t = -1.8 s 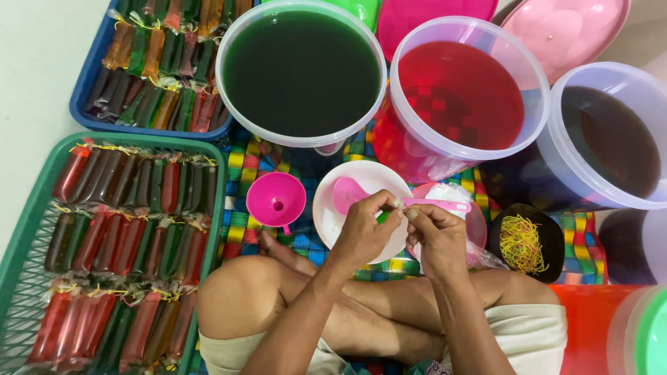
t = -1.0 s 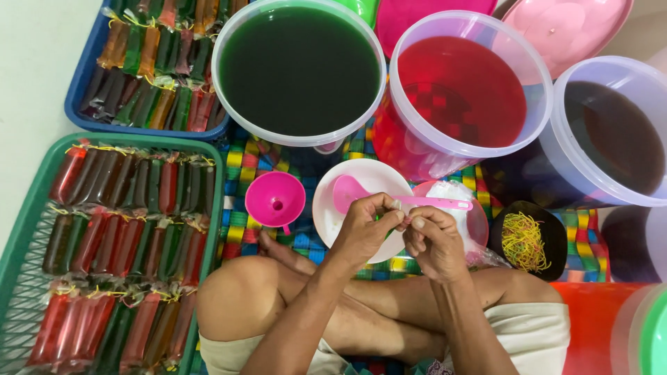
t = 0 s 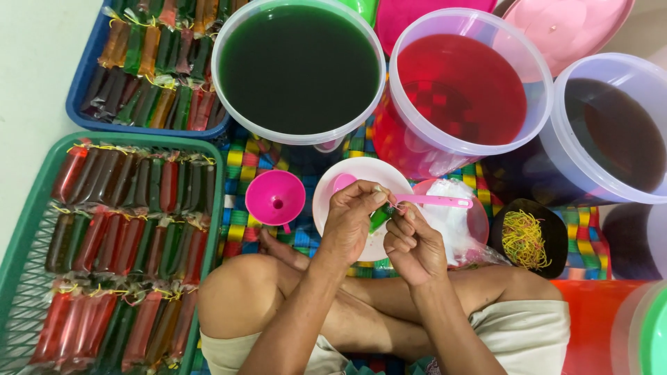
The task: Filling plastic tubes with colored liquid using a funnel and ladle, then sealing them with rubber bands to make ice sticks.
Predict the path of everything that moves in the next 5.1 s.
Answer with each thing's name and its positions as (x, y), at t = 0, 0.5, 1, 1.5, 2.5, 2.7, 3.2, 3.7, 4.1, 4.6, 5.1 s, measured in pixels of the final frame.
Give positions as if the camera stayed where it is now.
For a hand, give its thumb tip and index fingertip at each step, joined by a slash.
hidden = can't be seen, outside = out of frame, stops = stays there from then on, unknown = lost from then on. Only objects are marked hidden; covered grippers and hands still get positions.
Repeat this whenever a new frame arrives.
green filled ice stick tube: (379, 218) (378, 229) (378, 226) (379, 224) (365, 217) (365, 221) (379, 229) (398, 224) (393, 221) (359, 219) (173, 244)
left hand: (385, 195)/(383, 192) (380, 211)/(369, 207) (395, 215)/(397, 202) (377, 187)/(380, 190) (344, 174)/(349, 172) (363, 176)/(367, 173) (389, 195)/(391, 194) (392, 236)/(394, 223) (390, 241)/(384, 229) (362, 235)/(356, 223) (189, 256)/(178, 239)
right hand: (409, 212)/(406, 210) (412, 214)/(408, 212) (404, 206)/(398, 204) (394, 209)/(389, 213) (363, 245)/(358, 253) (372, 237)/(367, 241) (376, 222)/(381, 210) (414, 207)/(415, 201) (416, 202)/(415, 201) (386, 193)/(388, 192) (203, 222)/(188, 213)

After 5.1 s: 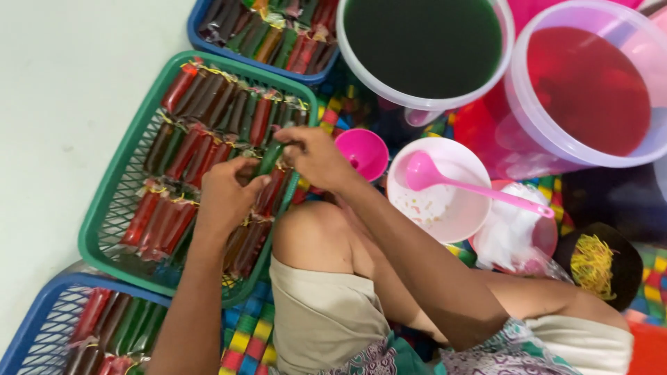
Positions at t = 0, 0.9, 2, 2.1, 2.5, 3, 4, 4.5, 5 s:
green filled ice stick tube: (270, 159) (227, 181) (233, 177) (232, 176) (246, 175) stops
pink ladle: (471, 189) (471, 189) (471, 189) (471, 189) (471, 189) (471, 189) (504, 181) (482, 203) (482, 203)
left hand: (268, 182)/(261, 165) (226, 207)/(221, 192) (233, 207)/(223, 185) (233, 207)/(223, 186) (255, 167)/(250, 154) (390, 152)/(392, 142) (471, 179)/(474, 181) (485, 193)/(491, 192) (507, 196)/(518, 194)
right hand: (288, 153)/(277, 142) (247, 176)/(227, 155) (244, 174)/(232, 160) (241, 169)/(227, 154) (275, 158)/(264, 138) (411, 144)/(410, 115) (513, 194)/(516, 175) (531, 213)/(523, 201) (505, 215)/(506, 205)

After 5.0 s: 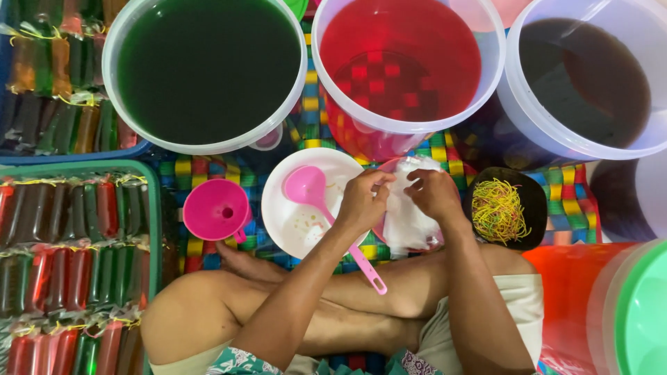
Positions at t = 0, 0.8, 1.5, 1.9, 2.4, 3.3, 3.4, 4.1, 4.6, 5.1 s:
empty clear plastic tube: hidden hidden hidden hidden (445, 192) (442, 192) (443, 193) (400, 199) (399, 200) (397, 192)
left hand: (386, 186)/(396, 179) (385, 182)/(391, 176) (383, 183)/(389, 177) (384, 185)/(389, 179) (386, 186)/(391, 179) (388, 188)/(394, 179) (389, 189)/(394, 179) (393, 193)/(397, 188) (397, 196)/(393, 184) (391, 193)/(391, 187)
right hand: (410, 193)/(409, 181) (405, 199)/(406, 190) (446, 222)/(445, 227) (431, 184)/(445, 182) (443, 174)/(443, 173) (440, 176)/(442, 172) (443, 174)/(444, 173) (395, 207)/(398, 203) (396, 204)/(399, 197) (407, 189)/(409, 175)

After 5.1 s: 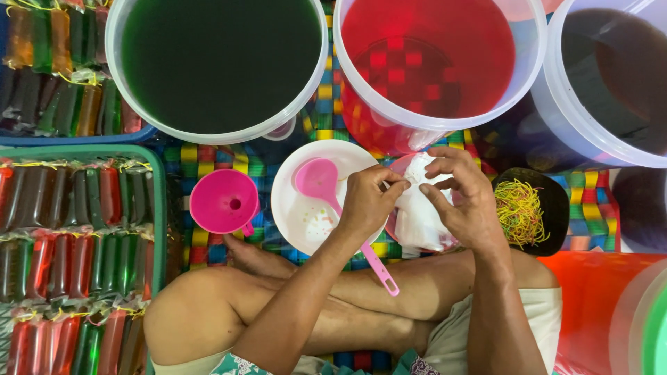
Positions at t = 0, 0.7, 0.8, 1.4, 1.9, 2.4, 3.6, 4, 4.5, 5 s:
pink funnel: (224, 202) (224, 202) (224, 202) (224, 202) (224, 202) (224, 202) (272, 186) (345, 168) (336, 155) (317, 172)
empty clear plastic tube: (411, 187) (416, 185) (417, 186) (367, 209) (318, 209) (297, 201) (240, 190) (241, 191) (279, 190) (283, 196)
left hand: (405, 188)/(405, 182) (411, 193)/(415, 178) (411, 191)/(421, 181) (364, 209)/(372, 206) (317, 215)/(319, 212) (288, 209)/(285, 205) (242, 194)/(238, 187) (244, 192)/(240, 185) (282, 199)/(279, 195) (288, 195)/(284, 191)
right hand: (422, 184)/(426, 170) (424, 183)/(423, 186) (422, 185)/(420, 188) (370, 210)/(365, 203) (325, 218)/(319, 197) (302, 198)/(291, 174) (285, 224)/(283, 212) (367, 204)/(364, 196) (375, 212)/(379, 192) (349, 222)/(351, 202)

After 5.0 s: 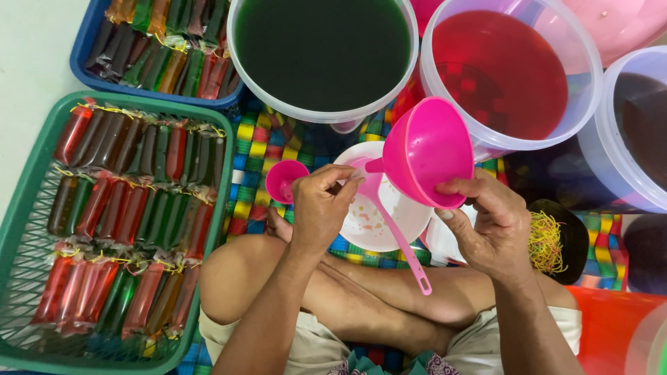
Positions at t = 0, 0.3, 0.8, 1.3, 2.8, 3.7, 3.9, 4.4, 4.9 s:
pink funnel: (425, 153) (427, 158) (413, 159) (404, 165) (407, 158) (378, 140) (386, 141) (404, 154) (404, 147)
empty clear plastic tube: (356, 178) (356, 179) (366, 189) (365, 195) (374, 203) (379, 198) (382, 199) (385, 208) (381, 208)
left hand: (361, 178)/(359, 173) (359, 179)/(358, 175) (378, 195)/(372, 169) (380, 189)/(378, 177) (388, 194)/(383, 179) (387, 180)/(385, 176) (386, 183)/(387, 179) (392, 198)/(394, 193) (398, 192)/(392, 169)
right hand: (436, 206)/(441, 188) (436, 209)/(440, 192) (423, 205)/(428, 192) (411, 209)/(416, 198) (413, 194)/(419, 189) (375, 212)/(378, 222) (383, 204)/(391, 195) (410, 180)/(416, 181) (401, 177)/(419, 181)

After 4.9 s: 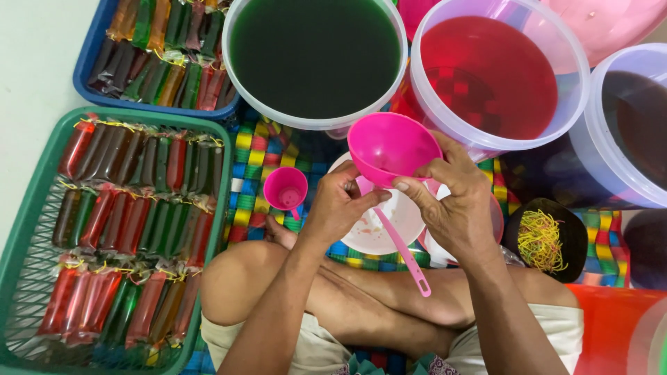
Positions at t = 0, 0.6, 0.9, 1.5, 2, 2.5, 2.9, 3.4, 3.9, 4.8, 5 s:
pink ladle: (387, 224) (387, 224) (391, 216) (420, 196) (524, 174) (513, 142) (417, 87) (400, 87) (405, 65) (438, 57) (467, 68)
pink funnel: (394, 151) (380, 154) (375, 153) (375, 157) (376, 159) (367, 151) (358, 149) stops
empty clear plastic tube: (375, 211) (363, 206) (362, 205) hidden hidden hidden hidden hidden hidden hidden hidden
left hand: (391, 196)/(385, 173) (378, 184)/(370, 174) (366, 184)/(366, 168) (367, 187)/(364, 171) (368, 188)/(365, 173) (362, 179)/(354, 176) (356, 176)/(346, 181) (363, 175)/(354, 169) (357, 181)/(355, 163) stops
right hand: (391, 180)/(409, 184) (402, 248)/(428, 222) (418, 257)/(419, 246) (445, 196)/(432, 189) (561, 208)/(562, 178) (593, 162)/(574, 147) (453, 111)/(451, 88) (444, 97)/(437, 82) (470, 45)/(455, 43) (526, 23)/(503, 30) (585, 28)/(550, 37)

